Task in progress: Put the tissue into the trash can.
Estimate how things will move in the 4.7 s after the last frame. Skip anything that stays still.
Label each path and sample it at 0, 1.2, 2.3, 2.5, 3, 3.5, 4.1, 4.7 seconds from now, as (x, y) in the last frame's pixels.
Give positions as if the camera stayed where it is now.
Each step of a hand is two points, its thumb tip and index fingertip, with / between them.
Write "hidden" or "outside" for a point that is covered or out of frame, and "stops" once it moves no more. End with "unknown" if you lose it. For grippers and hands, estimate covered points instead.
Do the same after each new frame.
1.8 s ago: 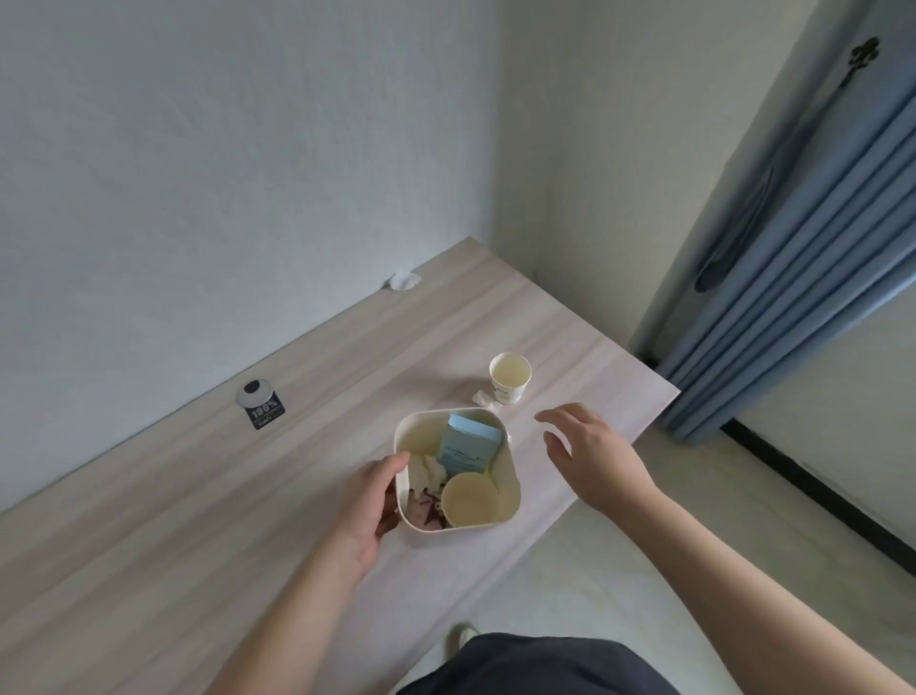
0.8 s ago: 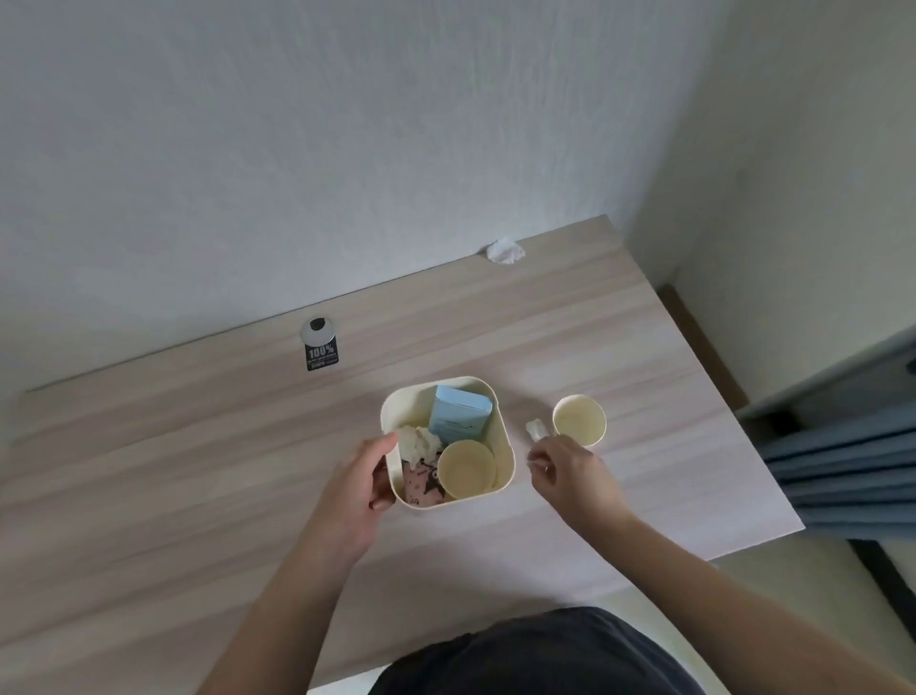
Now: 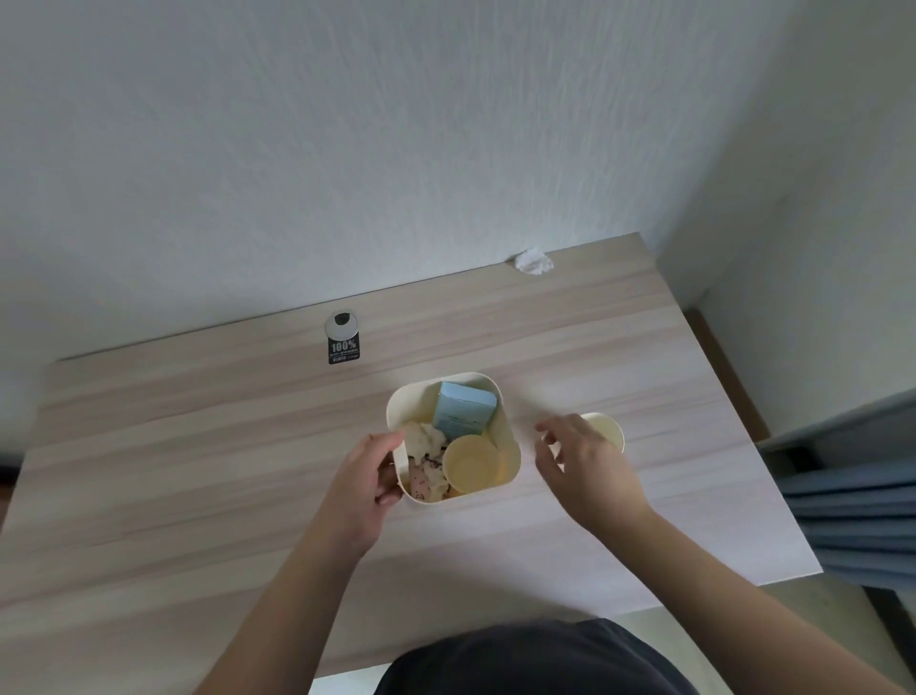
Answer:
small cream trash can: (454, 438) (448, 500) (451, 480) (480, 469) (542, 450) (575, 453) (569, 480) (511, 478)
white paper cup: (604, 433) (604, 433) (595, 439) (592, 436) (622, 420) (598, 470) (555, 499) (530, 492)
small folded tissue: (551, 443) (494, 460) hidden hidden hidden hidden hidden hidden
left hand: (401, 436)/(393, 457) (400, 491)/(389, 504) (401, 474)/(390, 490) (428, 470)/(420, 490) (497, 451)/(494, 465) (540, 451)/(522, 469) (524, 473)/(512, 491) (458, 479)/(452, 492)
right hand: (542, 439)/(539, 429) (480, 498)/(477, 481) (574, 463)/(602, 399) (581, 458)/(591, 402) (632, 444)/(653, 369) (608, 518)/(594, 419) (576, 516)/(553, 471) (592, 480)/(560, 458)

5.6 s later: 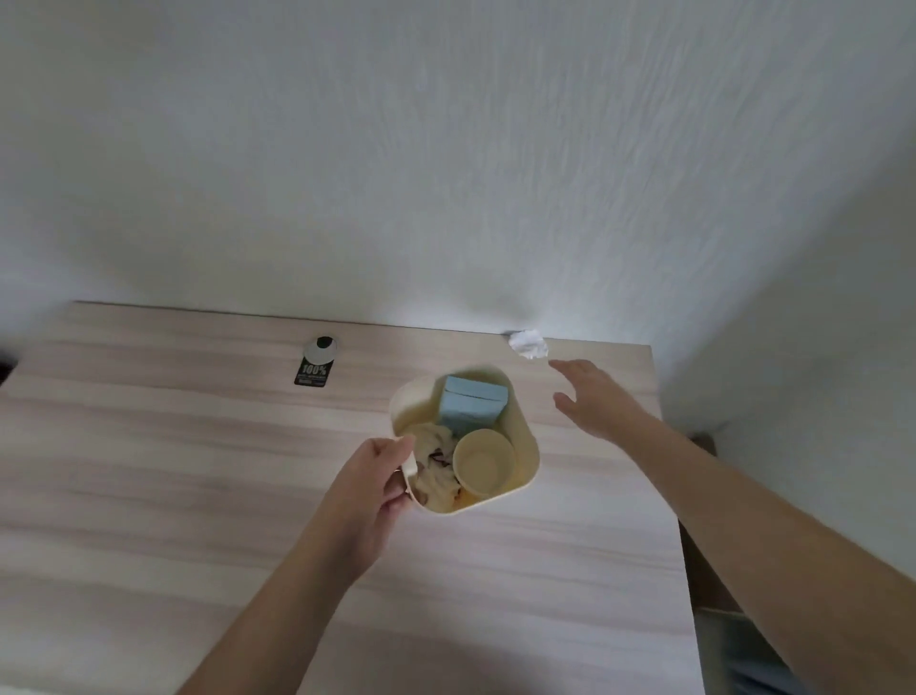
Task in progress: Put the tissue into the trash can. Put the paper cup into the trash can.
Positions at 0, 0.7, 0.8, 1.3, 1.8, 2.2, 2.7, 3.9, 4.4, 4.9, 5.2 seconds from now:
small cream trash can: (464, 440) (441, 425) (443, 430) (463, 473) (423, 537) (326, 589) (299, 617) outside outside outside outside
white paper cup: (484, 461) (460, 440) (461, 445) (477, 492) (437, 564) (340, 623) (312, 660) outside outside outside outside
crumpled white tissue: (528, 344) (527, 374) (534, 405) (548, 463) (393, 566) (287, 600) (263, 623) outside outside outside outside
left hand: (408, 442)/(402, 463) (395, 439)/(384, 455) (396, 441)/(384, 456) (415, 483)/(401, 498) (381, 539)/(365, 555) (256, 591)/(257, 593) (212, 602)/(254, 600) outside outside outside outside
right hand: (556, 394)/(555, 360) (545, 397)/(535, 377) (565, 426)/(554, 410) (545, 468)/(539, 461) (420, 533)/(407, 513) (423, 541)/(416, 521) (389, 585)/(393, 551) outside outside outside outside

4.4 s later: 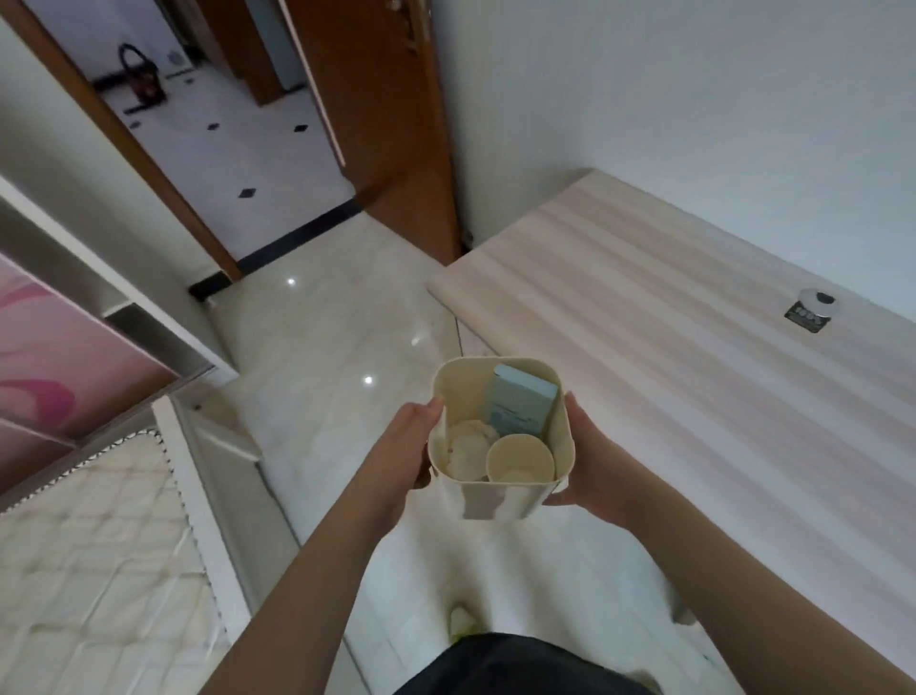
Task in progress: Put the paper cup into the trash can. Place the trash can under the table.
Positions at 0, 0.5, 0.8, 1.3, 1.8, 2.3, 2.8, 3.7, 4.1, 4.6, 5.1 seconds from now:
small cream trash can: (502, 434) (357, 399) (361, 362) (381, 243) (349, 199) (265, 150) (325, 135) (407, 99) (411, 71) (475, 84) (561, 114)
white paper cup: (520, 461) (375, 420) (377, 380) (399, 260) (360, 214) (267, 163) (318, 149) (394, 112) (400, 82) (461, 93) (545, 121)
crumpled white tissue: (469, 450) (327, 422) (334, 382) (366, 255) (336, 207) (253, 154) (316, 136) (403, 97) (408, 68) (473, 81) (560, 111)
left hand: (437, 398)/(446, 431) (303, 462)/(310, 403) (332, 415)/(313, 363) (356, 274)/(349, 246) (315, 214)/(314, 199) (231, 153)/(231, 143) (295, 122)/(306, 115) (383, 91)/(394, 101) (399, 73)/(408, 73) (466, 78)/(476, 92) (550, 109)/(556, 125)
right hand: (560, 391)/(518, 400) (393, 356)/(377, 359) (400, 314)/(384, 330) (421, 206)/(412, 231) (387, 176)/(381, 185) (296, 134)/(303, 132) (348, 139)/(357, 132) (432, 88)/(432, 92) (430, 56)/(432, 62) (485, 71)/(492, 76) (576, 104)/(579, 105)

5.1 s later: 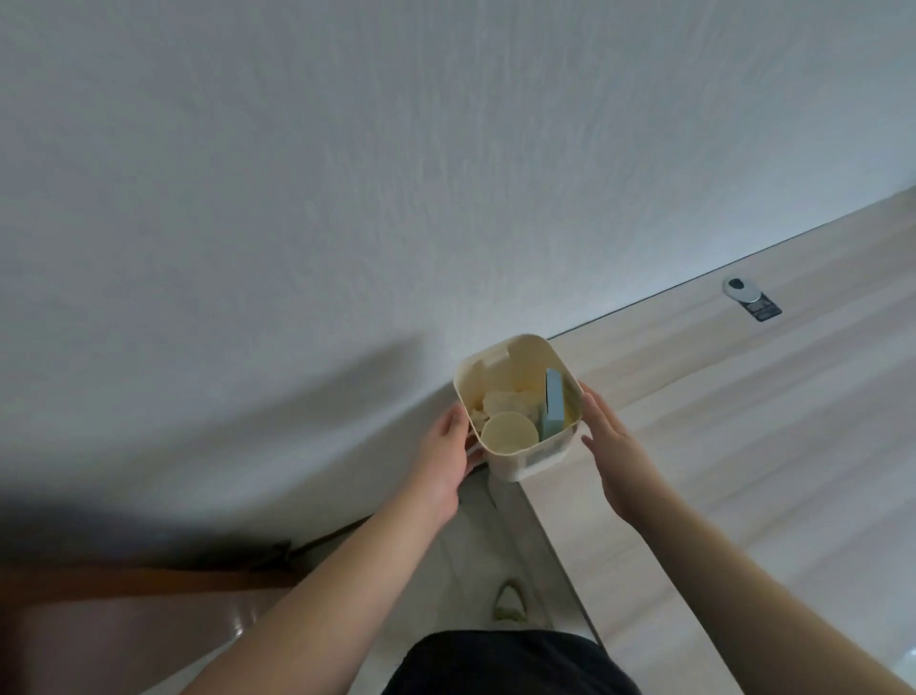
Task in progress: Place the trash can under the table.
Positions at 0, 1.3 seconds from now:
small cream trash can: (518, 404) (543, 343)
white paper cup: (508, 433) (537, 367)
crumpled white tissue: (505, 403) (538, 340)
left hand: (461, 408)/(479, 409) (507, 343)/(506, 351)
right hand: (580, 388)/(557, 380) (598, 332)/(579, 325)

